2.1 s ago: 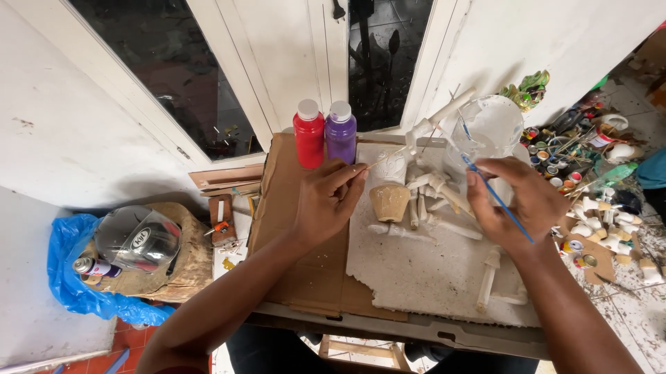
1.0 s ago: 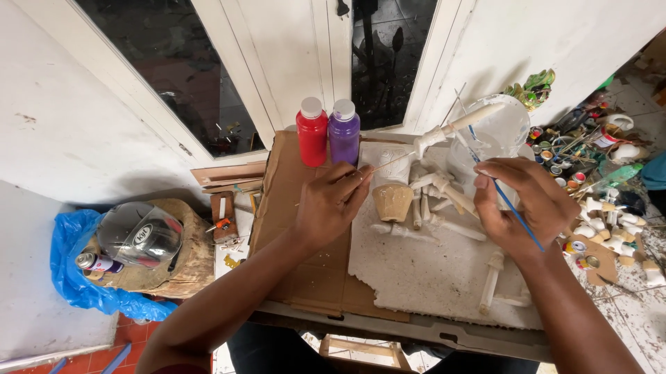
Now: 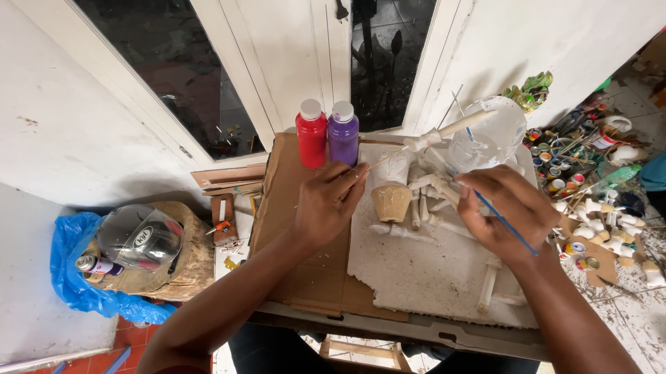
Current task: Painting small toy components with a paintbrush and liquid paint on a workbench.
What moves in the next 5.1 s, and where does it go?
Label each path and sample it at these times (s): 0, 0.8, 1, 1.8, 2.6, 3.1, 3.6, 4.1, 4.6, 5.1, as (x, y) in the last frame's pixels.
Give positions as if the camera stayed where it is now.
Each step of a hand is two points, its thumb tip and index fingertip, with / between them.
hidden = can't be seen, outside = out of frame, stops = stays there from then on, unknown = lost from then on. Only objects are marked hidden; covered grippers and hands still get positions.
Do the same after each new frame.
white wooden toy part on a thin stick: (440, 134) (433, 122) (435, 122) (437, 124) (434, 122) (432, 121) stops
thin blue paintbrush: (481, 197) (493, 186) (493, 179) (498, 176) (487, 185) (494, 188) (479, 188) (470, 185) (489, 177) (475, 187)
right hand: (465, 184)/(460, 178) (474, 168)/(474, 164) (478, 166)/(477, 159) (480, 167)/(480, 159) (470, 175)/(470, 167) (478, 176)/(477, 170) (463, 182)/(463, 174) (452, 182)/(455, 173) (474, 169)/(478, 162) (460, 183)/(463, 176)

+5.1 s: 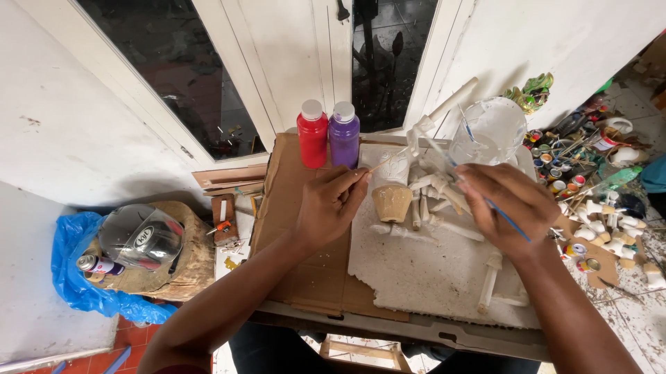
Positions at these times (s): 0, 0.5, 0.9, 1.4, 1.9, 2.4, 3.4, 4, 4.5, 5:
thin blue paintbrush: (475, 187) (475, 186) (505, 178) (531, 161) (535, 136) (528, 140) (517, 140) (499, 173) (490, 172) (494, 170)
left hand: (366, 180)/(371, 173) (364, 177)/(368, 174) (364, 176)/(366, 180) (362, 175)/(366, 178) (360, 173)/(366, 173) stops
right hand: (460, 183)/(462, 176) (457, 180)/(460, 174) (483, 159)/(483, 152) (510, 145)/(510, 140) (514, 130)/(519, 137) (527, 135)/(514, 137) (510, 131)/(513, 152) (503, 172)/(488, 164) (490, 180)/(480, 167) (495, 171)/(484, 162)

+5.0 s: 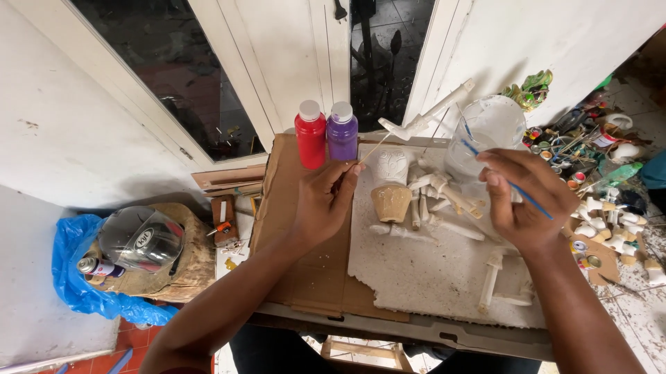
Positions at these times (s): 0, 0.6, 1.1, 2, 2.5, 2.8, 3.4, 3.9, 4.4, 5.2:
thin blue paintbrush: (493, 169) (505, 155) (496, 162) (505, 149) (498, 151) (502, 153) (516, 152) (507, 152) (511, 155) (519, 150)
right hand: (495, 171)/(483, 161) (507, 159)/(500, 149) (497, 167)/(487, 157) (506, 156)/(501, 143) (502, 159)/(495, 147) (500, 157)/(493, 147) (520, 153)/(507, 142) (509, 155)/(497, 145) (509, 153)/(499, 142) (519, 148)/(510, 138)

